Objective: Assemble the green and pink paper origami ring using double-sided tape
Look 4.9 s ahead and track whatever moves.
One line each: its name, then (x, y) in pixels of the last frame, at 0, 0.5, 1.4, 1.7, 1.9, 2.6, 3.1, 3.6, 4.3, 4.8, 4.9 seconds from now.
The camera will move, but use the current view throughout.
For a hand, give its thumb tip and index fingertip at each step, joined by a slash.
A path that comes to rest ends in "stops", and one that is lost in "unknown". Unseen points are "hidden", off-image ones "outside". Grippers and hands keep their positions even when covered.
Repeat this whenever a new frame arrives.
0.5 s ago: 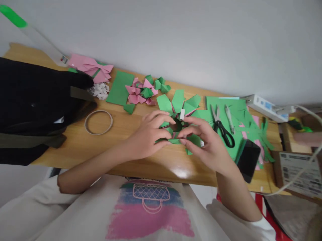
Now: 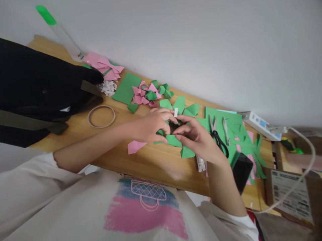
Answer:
left hand: (166, 141)/(164, 142) (163, 135)/(163, 137) (162, 130)/(164, 136) (163, 131)/(164, 136) (164, 132)/(165, 137) (167, 133)/(163, 138) (168, 133)/(163, 136) (168, 136)/(171, 137) (166, 138)/(169, 135) (165, 136)/(167, 134) (164, 136)/(167, 134)
right hand: (177, 137)/(176, 119) (174, 134)/(170, 115) (174, 135)/(169, 117) (175, 135)/(170, 116) (175, 135)/(171, 117) (179, 130)/(174, 116) (174, 135)/(172, 117) (174, 135)/(172, 117) (177, 137)/(173, 117) stops

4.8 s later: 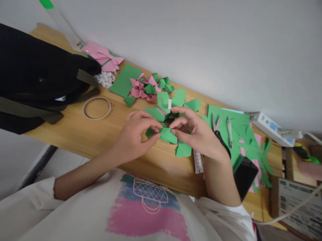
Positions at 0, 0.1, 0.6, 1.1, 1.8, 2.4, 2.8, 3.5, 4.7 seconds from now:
green and pink origami ring: (174, 120) (174, 120) (173, 121) (172, 122) (174, 127) stops
small white strip of double-sided tape: (170, 104) (169, 104) (167, 109) (170, 117) (200, 147) (200, 148) (200, 148) (196, 154) (193, 145)
left hand: (158, 132)/(161, 130) (158, 132)/(161, 129) (157, 135)/(157, 139) (158, 138)/(160, 143) (163, 147)/(164, 154) (164, 149)/(165, 155) (165, 150)/(165, 154) (161, 156)/(168, 158) (162, 160)/(168, 160)
right hand: (172, 132)/(169, 112) (172, 132)/(170, 112) (172, 140)/(167, 117) (175, 146)/(169, 123) (170, 166)/(195, 148) (169, 166)/(194, 149) (169, 165)/(194, 150) (166, 166)/(192, 155) (169, 168)/(188, 147)

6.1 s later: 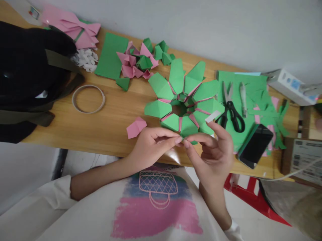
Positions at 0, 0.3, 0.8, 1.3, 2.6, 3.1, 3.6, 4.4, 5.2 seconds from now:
small white strip of double-sided tape: (213, 116) (216, 117) (213, 119) (216, 117) (213, 114) (219, 116) (220, 118) (181, 136) (179, 135)
left hand: (182, 139)/(185, 140) (181, 138)/(183, 141) (183, 137)/(183, 139) (184, 137)/(181, 134) (183, 137)/(179, 135) (182, 136)/(179, 134) (181, 137)/(179, 135) (180, 136)/(180, 134) (178, 136)/(179, 132)
right hand: (186, 144)/(210, 121) (186, 143)/(212, 122) (186, 144)/(209, 124) (188, 142)/(211, 121) (185, 138)/(209, 119) (192, 139)/(216, 122) (188, 142)/(215, 123) (185, 141)/(185, 143) (182, 136)/(185, 144)

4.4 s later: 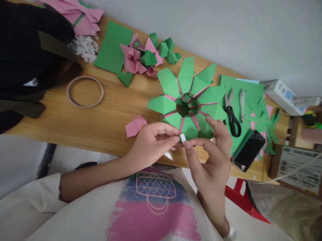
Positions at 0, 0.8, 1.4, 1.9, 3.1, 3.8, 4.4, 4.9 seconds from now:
left hand: (181, 138)/(182, 135) (180, 138)/(181, 134) (181, 135)/(181, 132) (181, 133)/(182, 129) (167, 142)/(171, 143) (127, 128)/(131, 124) (135, 131)/(137, 120) (133, 132)/(134, 124)
right hand: (187, 144)/(187, 146) (184, 138)/(186, 146) (180, 136)/(186, 149) (187, 146)/(193, 144) (183, 137)/(178, 141) (181, 134)/(179, 140) (182, 136)/(177, 139) (187, 140)/(177, 139)

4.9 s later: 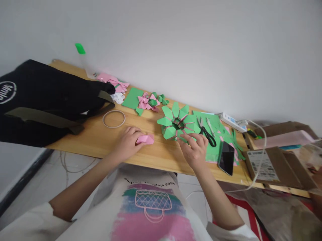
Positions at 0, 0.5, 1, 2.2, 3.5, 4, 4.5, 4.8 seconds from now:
folded pink paper unit: (145, 140) (159, 138) (173, 146) (166, 140) (166, 151) (167, 146) (167, 148) (168, 149)
left hand: (145, 142)/(145, 137) (156, 143)/(158, 135) (171, 141)/(174, 153) (164, 142)/(165, 145) (166, 144)/(165, 142) (167, 139)/(168, 137) (167, 140)/(168, 141) (168, 140)/(170, 141)
right hand: (182, 140)/(176, 140) (182, 148)/(180, 132) (182, 141)/(180, 138) (180, 142)/(179, 129) (185, 146)/(189, 143) (182, 140)/(181, 138) (187, 145)/(187, 142) (183, 141)/(174, 152)

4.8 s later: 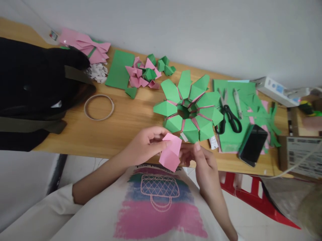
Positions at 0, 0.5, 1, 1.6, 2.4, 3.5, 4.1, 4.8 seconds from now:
small white strip of double-sided tape: (184, 137) (190, 133) (189, 133) (182, 133) hidden (181, 135) stops
folded pink paper unit: (171, 152) (169, 155) (148, 126) (148, 125) stops
left hand: (170, 142)/(174, 141) (168, 146)/(171, 147) (151, 122)/(153, 116) (181, 135)/(180, 138) (183, 137)/(181, 138) (186, 142)/(185, 147) (186, 144)/(186, 149) (182, 143)/(185, 146)
right hand: (192, 142)/(179, 155) (195, 131)/(192, 143) (195, 135)/(193, 142) (186, 137)/(183, 144) (184, 139)/(182, 145) (243, 141)/(275, 145) (242, 142)/(269, 145) (245, 144)/(268, 143)

